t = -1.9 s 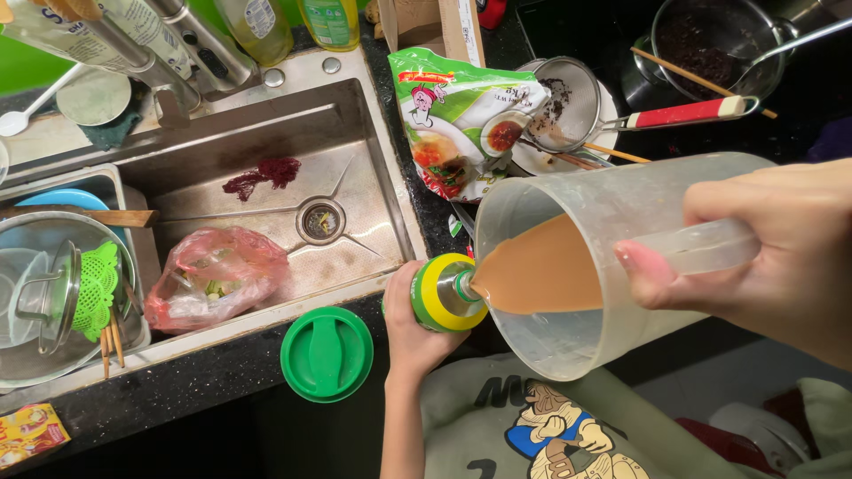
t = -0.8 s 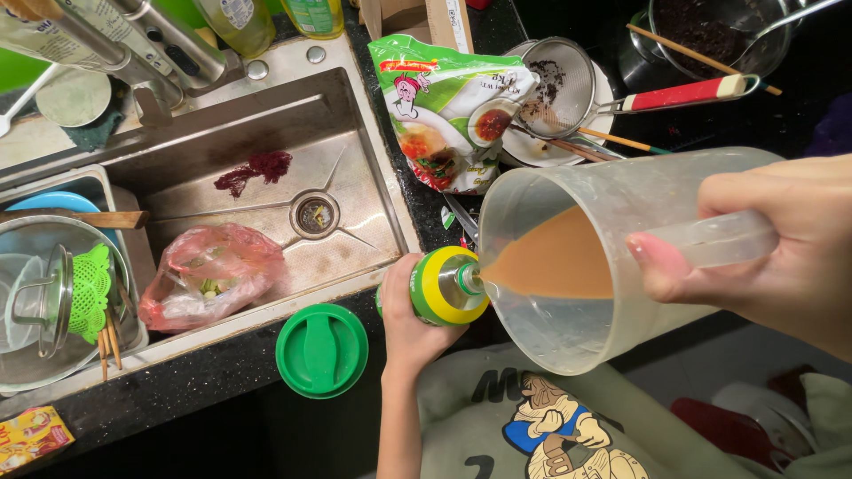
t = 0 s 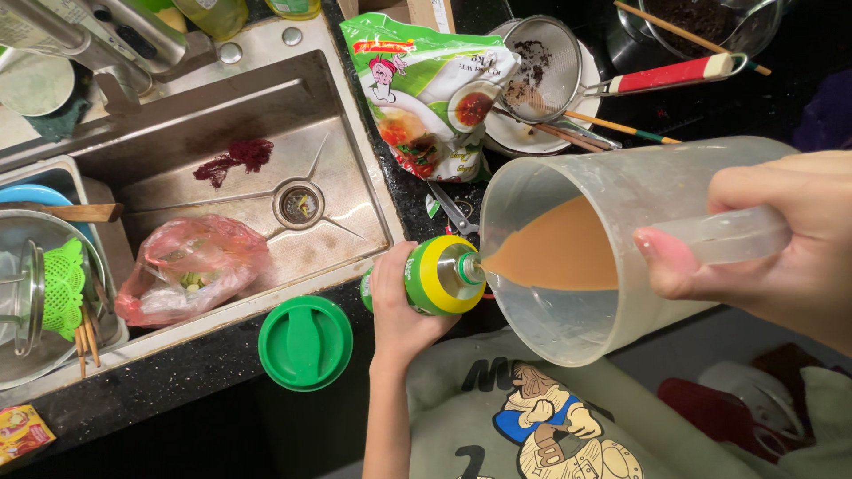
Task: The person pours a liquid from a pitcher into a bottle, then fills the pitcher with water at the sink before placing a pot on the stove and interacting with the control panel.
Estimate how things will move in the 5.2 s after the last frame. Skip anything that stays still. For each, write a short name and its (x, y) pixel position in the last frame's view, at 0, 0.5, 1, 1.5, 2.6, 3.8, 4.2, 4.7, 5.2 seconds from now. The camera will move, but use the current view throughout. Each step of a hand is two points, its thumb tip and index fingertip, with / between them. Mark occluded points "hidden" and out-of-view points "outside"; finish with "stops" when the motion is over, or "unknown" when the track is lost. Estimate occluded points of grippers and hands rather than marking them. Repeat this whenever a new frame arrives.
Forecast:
translucent plastic pitcher: (626, 245) (635, 249) (643, 251) (646, 251) (653, 250) stops
left hand: (462, 302)/(413, 246) (466, 301)/(418, 245) (468, 300)/(422, 246) (469, 302)/(426, 247) stops
right hand: (638, 244)/(729, 236) (641, 250)/(736, 245) (660, 256)/(738, 248) (653, 257)/(740, 254) (658, 256)/(754, 268) stops

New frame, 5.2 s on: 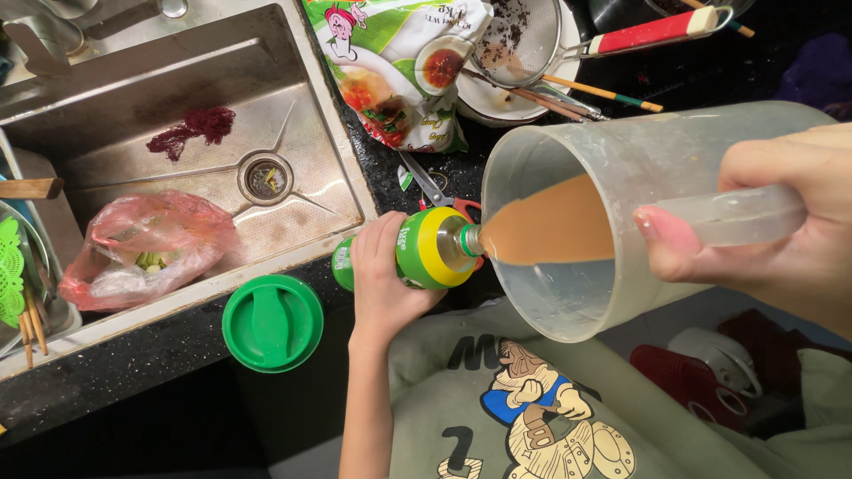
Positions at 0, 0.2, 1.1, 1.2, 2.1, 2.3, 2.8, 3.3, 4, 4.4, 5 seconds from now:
right hand: (641, 224)/(736, 230) (644, 221)/(725, 219) (631, 226)/(726, 229) (631, 226)/(729, 229) (633, 225)/(730, 228) (636, 227)/(720, 228) (633, 225)/(727, 229) (627, 226)/(723, 230) (618, 237)/(718, 227) (621, 238)/(721, 218) (615, 243)/(726, 226)

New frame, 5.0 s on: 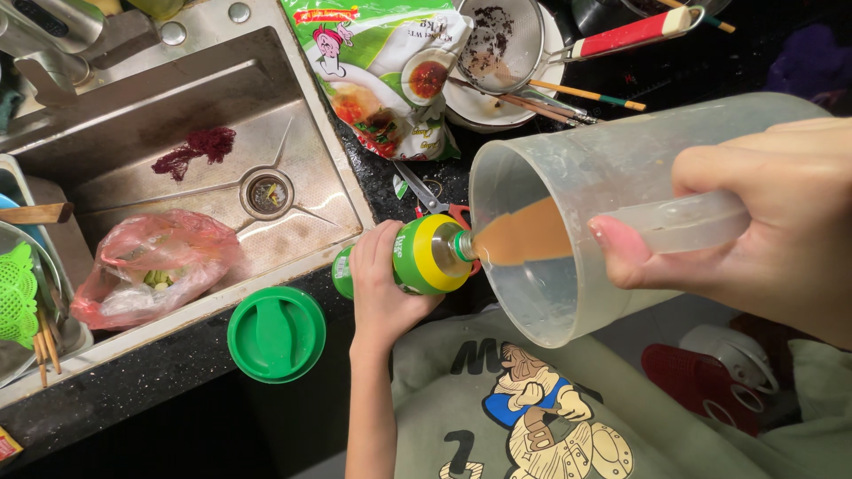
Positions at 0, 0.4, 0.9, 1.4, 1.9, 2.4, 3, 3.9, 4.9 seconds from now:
translucent plastic pitcher: (626, 214) (581, 217) (580, 170) (585, 235) (622, 226) (563, 192) (490, 249) (473, 254) (481, 243)
green and yellow tea bottle: (405, 257) (408, 258) (317, 306) (352, 309) (411, 317) (394, 359) (394, 350) (387, 357) (389, 355)
left hand: (443, 284)/(404, 226) (436, 283)/(385, 231) (368, 318)/(308, 288) (401, 314)/(318, 281) (447, 319)/(380, 281) (431, 342)/(354, 342) (423, 334)/(359, 343) stops
right hand: (593, 238)/(698, 215) (630, 206)/(705, 208) (711, 154)/(697, 194) (734, 215)/(723, 195) (794, 203)/(746, 200) (685, 121)/(669, 138) (544, 221)/(580, 197) (514, 267)/(553, 223) (523, 266)/(548, 225)

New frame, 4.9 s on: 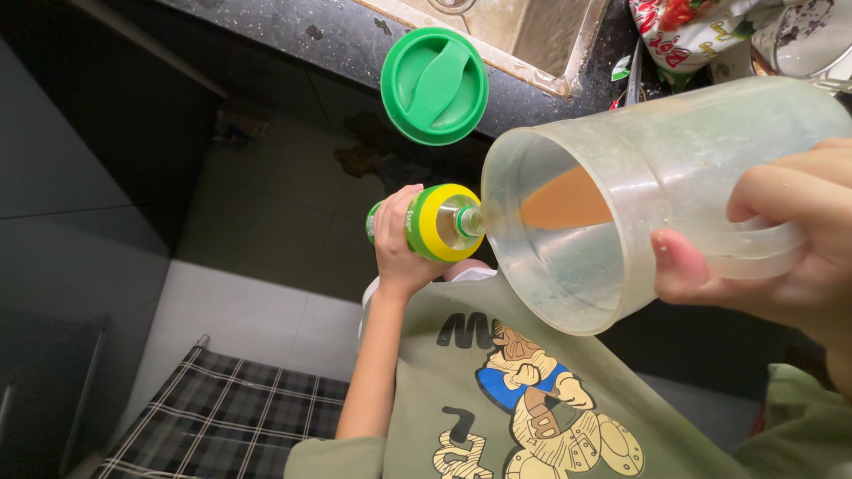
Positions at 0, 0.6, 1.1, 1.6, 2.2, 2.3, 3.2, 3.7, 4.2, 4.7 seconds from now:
translucent plastic pitcher: (652, 194) (655, 196) (657, 195) (655, 193) (657, 193) (656, 193) (657, 192) (647, 212) (709, 253) outside
green and yellow tea bottle: (426, 224) (427, 224) (428, 223) (427, 224) (428, 225) (428, 225) (430, 226) (432, 228) (472, 245) (586, 245)
left hand: (462, 233)/(418, 190) (462, 234)/(418, 191) (465, 235)/(421, 191) (464, 235)/(421, 193) (464, 235)/(421, 192) (464, 235)/(420, 193) (465, 237)/(422, 193) (480, 253)/(415, 195) (503, 268)/(467, 197) (612, 282)/(587, 194)
right hand: (669, 245)/(750, 227) (668, 247)/(750, 230) (674, 252)/(755, 233) (671, 253)/(753, 231) (662, 254)/(751, 239) (663, 255)/(749, 239) (664, 252)/(749, 232) (771, 217)/(783, 215) (830, 306)/(805, 303) outside/(818, 371)

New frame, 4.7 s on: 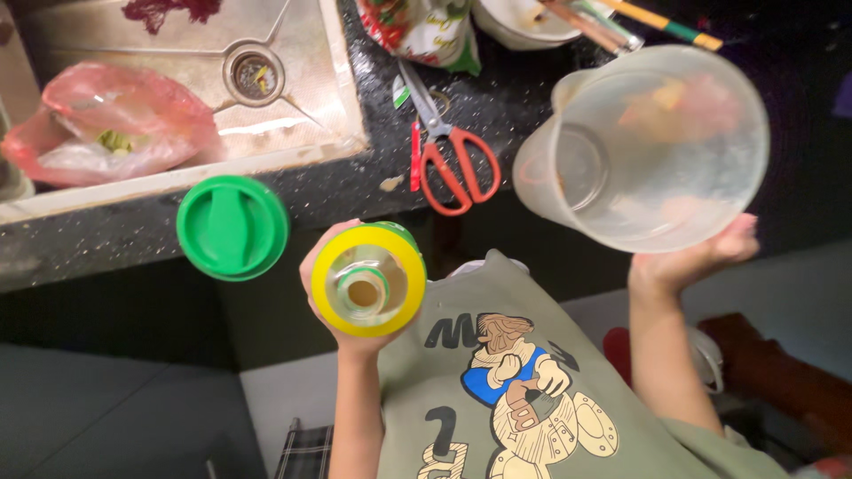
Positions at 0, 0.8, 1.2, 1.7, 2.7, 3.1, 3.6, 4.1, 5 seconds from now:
translucent plastic pitcher: (636, 154) (477, 107) (477, 107) (477, 107) (477, 107) (477, 107) hidden hidden hidden
green and yellow tea bottle: (370, 275) (334, 335) (247, 430) outside (143, 476) outside outside outside outside
left hand: (420, 287)/(339, 236) (365, 282)/(271, 271) (282, 372)/(162, 395) (236, 449)/outside (205, 442)/(93, 476) (75, 443)/outside outside outside outside
right hand: (744, 220)/(714, 217) (668, 195)/(709, 149) (567, 241)/(596, 195) (459, 239)/(483, 211) (302, 308)/(291, 296) (165, 362)/(140, 350) outside outside outside

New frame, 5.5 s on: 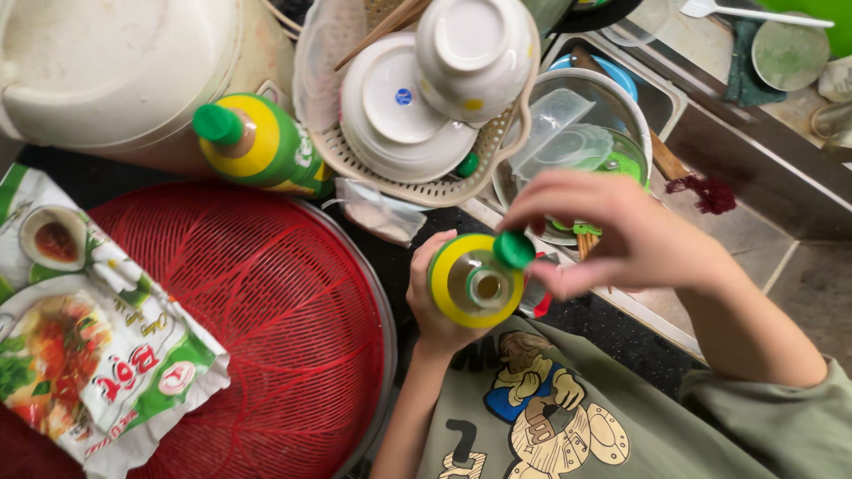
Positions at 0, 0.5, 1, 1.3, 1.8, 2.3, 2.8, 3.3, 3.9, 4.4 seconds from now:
green and yellow tea bottle: (473, 281) (498, 249) (494, 247) (495, 247) (493, 245) (502, 243) (503, 243) (506, 253) (542, 248) (542, 248)
small green bottle cap: (514, 249) (517, 256) (509, 248) (507, 252) (506, 254) (510, 252) (514, 249) (522, 259) (592, 253) (592, 253)
left hand: (513, 290)/(444, 240) (527, 267)/(462, 219) (523, 267)/(459, 219) (524, 268)/(460, 218) (526, 273)/(461, 214) (517, 267)/(463, 215) (518, 273)/(459, 215) (518, 272)/(492, 225) (506, 300)/(421, 264) (505, 394)/(466, 375)
right hand: (540, 283)/(505, 229) (545, 301)/(496, 251) (526, 322)/(503, 228) (536, 290)/(502, 239) (530, 282)/(486, 250) (530, 280)/(486, 242) (484, 284)/(517, 235) (509, 268)/(517, 235) (580, 352)/(633, 282) (622, 404)/(635, 385)

